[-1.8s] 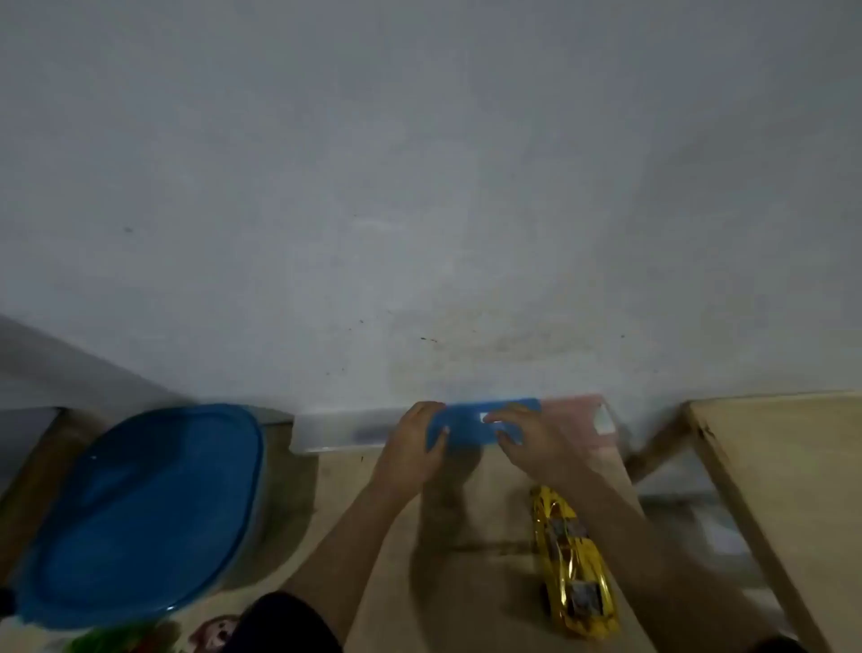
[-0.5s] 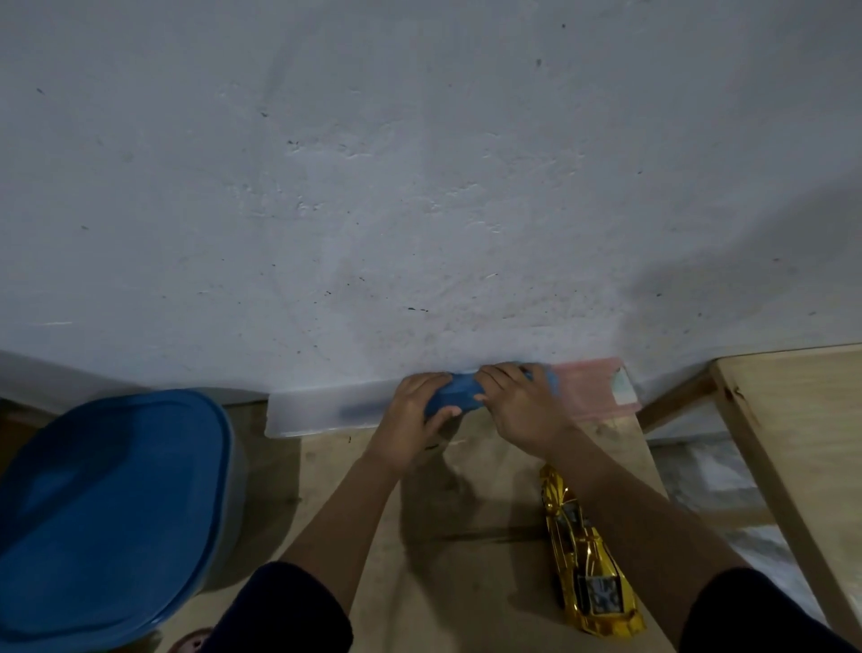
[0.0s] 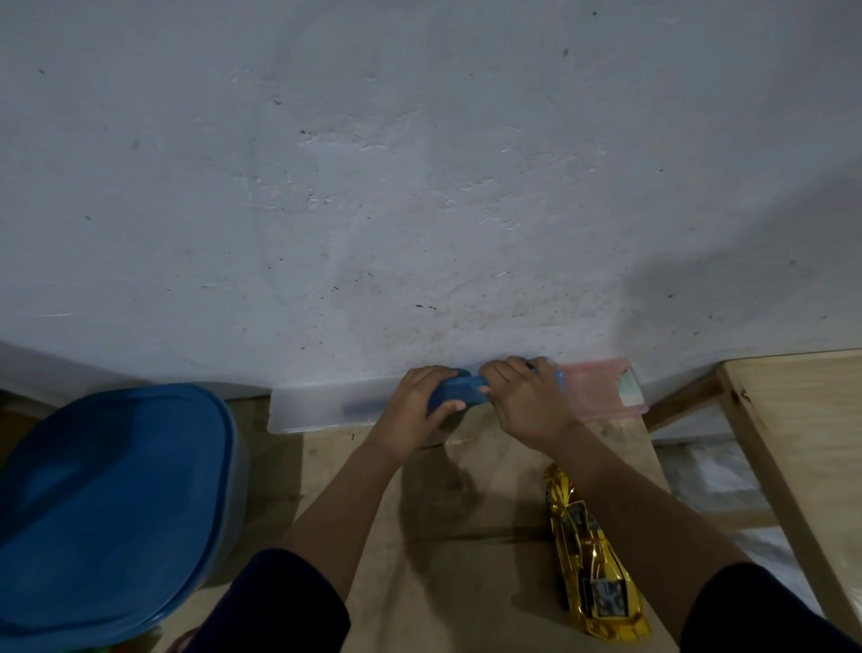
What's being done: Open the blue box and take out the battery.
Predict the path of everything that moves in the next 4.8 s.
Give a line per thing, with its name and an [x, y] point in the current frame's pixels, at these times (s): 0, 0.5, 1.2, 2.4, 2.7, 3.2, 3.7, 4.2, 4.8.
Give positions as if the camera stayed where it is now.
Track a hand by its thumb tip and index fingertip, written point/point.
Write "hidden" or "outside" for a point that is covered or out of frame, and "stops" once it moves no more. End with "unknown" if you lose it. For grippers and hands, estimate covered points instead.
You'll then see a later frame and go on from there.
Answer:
bunch of three AA batteries: hidden hidden [479, 411] [479, 411] [439, 406] [437, 425] [449, 428] [458, 423] [449, 424]
left hand: [460, 400]/[453, 371] [462, 401]/[456, 369] [434, 367]/[442, 363] stops
right hand: [490, 387]/[490, 385] [487, 384]/[485, 379] [498, 368]/[487, 353] [476, 434]/[494, 400] [446, 445]/[451, 404] [445, 441]/[445, 410] [443, 437]/[453, 419] [466, 430]/[484, 411] [443, 444]/[459, 408]

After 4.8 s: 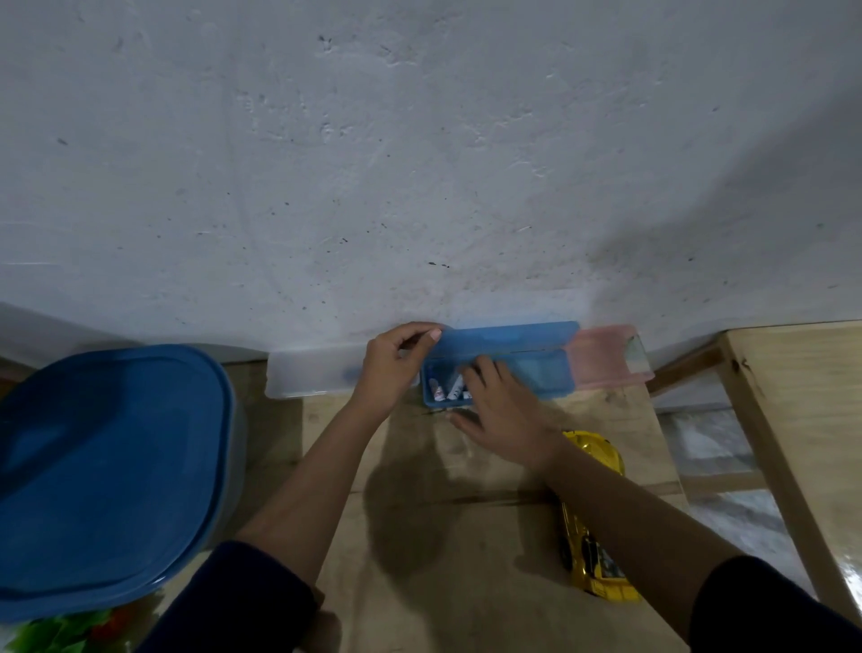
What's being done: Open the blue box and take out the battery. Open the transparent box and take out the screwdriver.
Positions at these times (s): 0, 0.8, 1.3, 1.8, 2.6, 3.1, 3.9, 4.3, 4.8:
bunch of three AA batteries: [451, 389] [440, 394] [453, 394] [460, 386] [466, 413] [464, 414] [480, 406] stops
left hand: [433, 333]/[441, 326] [436, 333]/[443, 326] [434, 337]/[441, 328] [433, 336]/[439, 324] [431, 339]/[437, 328] [435, 347]/[443, 333] [438, 382]/[449, 365] [437, 381]/[447, 356] [320, 401]/[282, 364]
right hand: [445, 409]/[461, 373] [447, 406]/[433, 379] [448, 408]/[455, 378] [450, 405]/[467, 376] [448, 421]/[465, 399] [453, 428]/[465, 402] [516, 390]/[495, 375] [507, 380]/[495, 364] [411, 397]/[406, 364]

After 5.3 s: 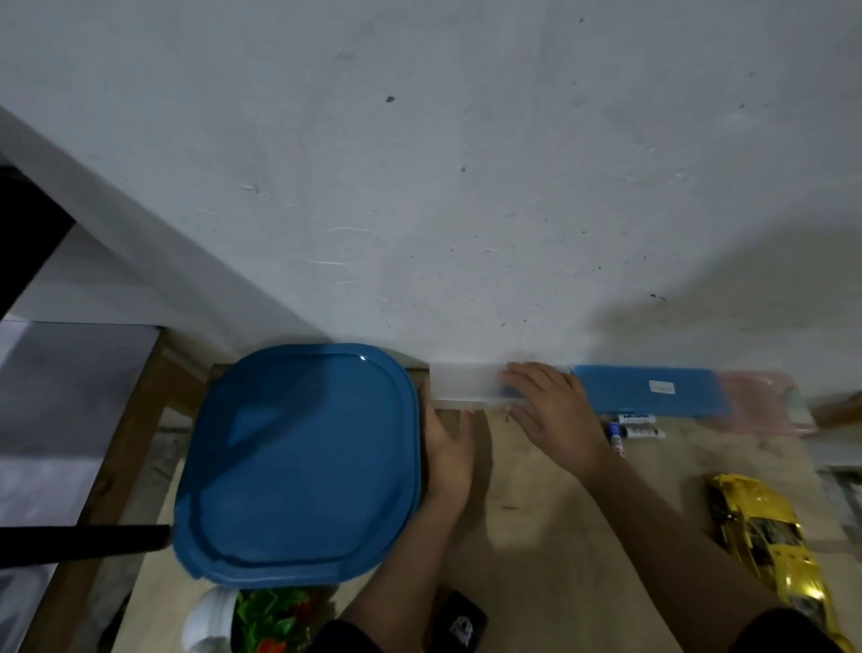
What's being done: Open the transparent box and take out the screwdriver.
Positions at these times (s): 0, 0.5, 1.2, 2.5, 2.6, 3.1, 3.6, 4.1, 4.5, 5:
black-handled screwdriver: hidden hidden hidden [519, 407] [517, 406] [520, 410] [522, 412] [544, 408] [733, 457] outside
gold toy car: [774, 552] [774, 552] [774, 552] [774, 552] [774, 552] [774, 552] [774, 552] [774, 552] [774, 552] [793, 561]
left hand: [463, 403]/[427, 376] [461, 393]/[432, 373] [464, 393]/[432, 371] [455, 414]/[428, 389] [458, 415]/[431, 391] [463, 420]/[431, 393] [460, 419]/[430, 392] [456, 420]/[435, 391] [534, 421]/[506, 379] outside/[824, 531]
right hand: [508, 402]/[502, 372] [501, 391]/[505, 379] [501, 386]/[505, 382] [516, 386]/[515, 379] [517, 406]/[511, 398] [521, 405]/[512, 391] [522, 405]/[515, 396] [532, 404]/[529, 393] [659, 433]/[656, 424] [848, 601]/outside

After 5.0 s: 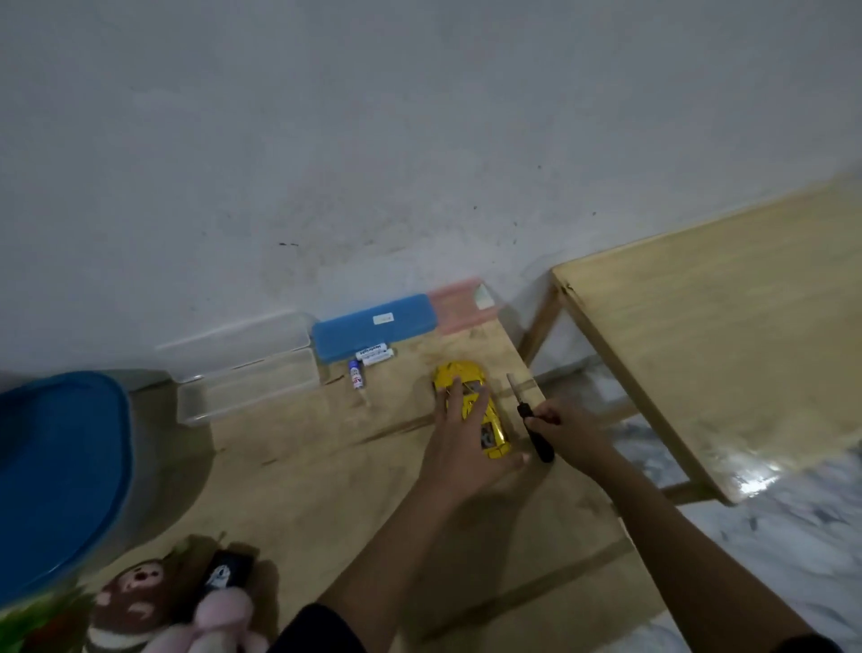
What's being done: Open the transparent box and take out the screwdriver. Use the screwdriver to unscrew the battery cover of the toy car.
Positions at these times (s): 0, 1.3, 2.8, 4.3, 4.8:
black-handled screwdriver: [531, 420] hidden [515, 451] [239, 341] [216, 347]
gold toy car: [473, 407] [356, 345] [348, 293] [226, 319] [219, 315]
black battery cover: hidden hidden [345, 301] [214, 335] [204, 333]
left hand: [526, 451]/[482, 376] [364, 390]/[326, 322] [356, 354]/[325, 275] [243, 391]/[190, 304] [242, 387]/[176, 298]
right hand: [524, 420]/[532, 428] [363, 303]/[354, 308] [366, 222]/[355, 194] [299, 317]/[285, 309] [289, 312]/[271, 300]

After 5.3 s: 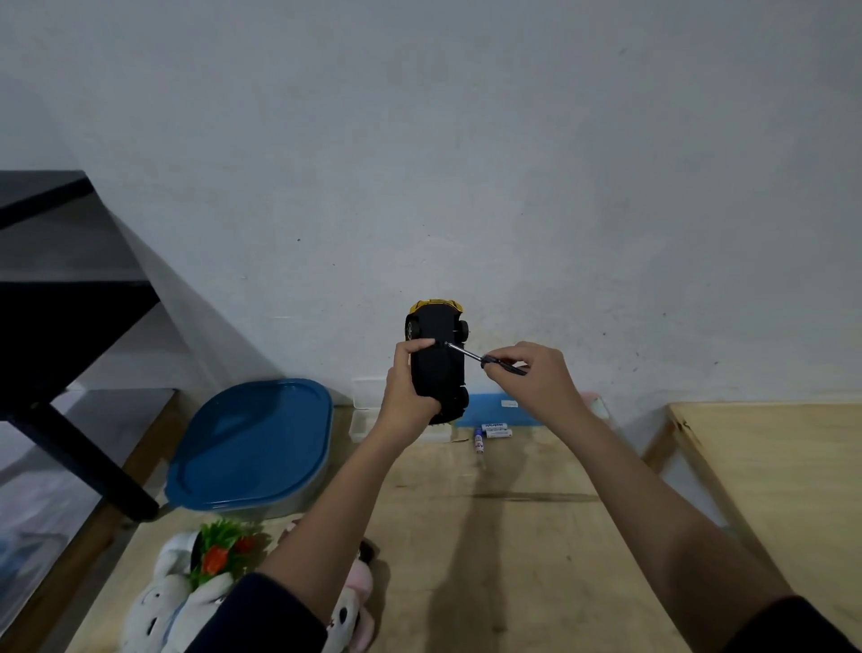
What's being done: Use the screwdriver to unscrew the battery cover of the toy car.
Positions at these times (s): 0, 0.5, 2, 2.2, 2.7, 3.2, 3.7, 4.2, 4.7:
black-handled screwdriver: [493, 361] [489, 364] [478, 341] [473, 345] [449, 351] [439, 344] [434, 350] [438, 351] [515, 402]
gold toy car: [436, 361] [436, 367] [439, 374] [437, 375] [422, 379] [411, 380] [410, 384] [407, 386] [408, 402]
black battery cover: [436, 366] [434, 374] [442, 376] [439, 378] [423, 382] [411, 381] [410, 385] [407, 386] [409, 401]
left hand: [444, 406]/[433, 343] [436, 411]/[435, 351] [448, 405]/[434, 356] [441, 407]/[429, 357] [428, 412]/[415, 362] [418, 413]/[402, 364] [417, 416]/[402, 367] [411, 419]/[398, 371] [414, 435]/[401, 383]
right hand: [487, 364]/[481, 356] [487, 363]/[487, 367] [478, 330]/[475, 334] [471, 321]/[485, 325] [458, 339]/[456, 344] [436, 334]/[439, 323] [435, 338]/[446, 355] [434, 348]/[438, 340] [514, 408]/[512, 398]

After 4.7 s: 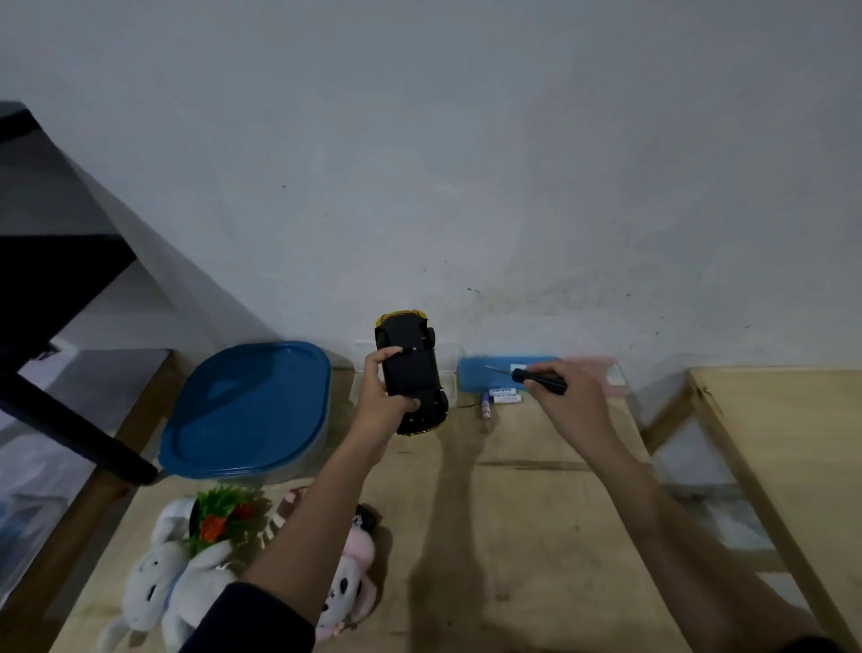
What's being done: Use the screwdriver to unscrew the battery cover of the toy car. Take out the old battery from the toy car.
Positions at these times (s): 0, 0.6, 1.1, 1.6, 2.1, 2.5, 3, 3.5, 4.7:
black-handled screwdriver: [529, 377] [563, 479] [583, 494] [583, 494] [583, 494] [583, 494] [583, 494] hidden hidden
gold toy car: [411, 372] [443, 413] [444, 417] [433, 418] [403, 414] [390, 420] [392, 428] [406, 416] [426, 386]
black battery cover: [411, 373] [447, 413] [446, 419] [435, 421] [451, 402] [482, 482] [489, 501] [487, 508] [487, 508]
blue and white AA battery: hidden hidden hidden hidden [401, 405] [389, 411] [389, 419] [403, 406] [431, 376]
left hand: [416, 407]/[402, 352] [444, 448]/[437, 393] [438, 455]/[439, 399] [428, 456]/[430, 398] [407, 453]/[399, 390] [399, 454]/[382, 393] [403, 463]/[382, 400] [416, 449]/[395, 386] [448, 418]/[421, 349]
right hand: [527, 379]/[524, 369] [563, 488]/[562, 480] [467, 404]/[463, 396] [451, 402]/[447, 401] [471, 386]/[466, 390] [497, 465]/[501, 477] [503, 498]/[510, 491] [466, 420]/[459, 421] [431, 374]/[448, 363]

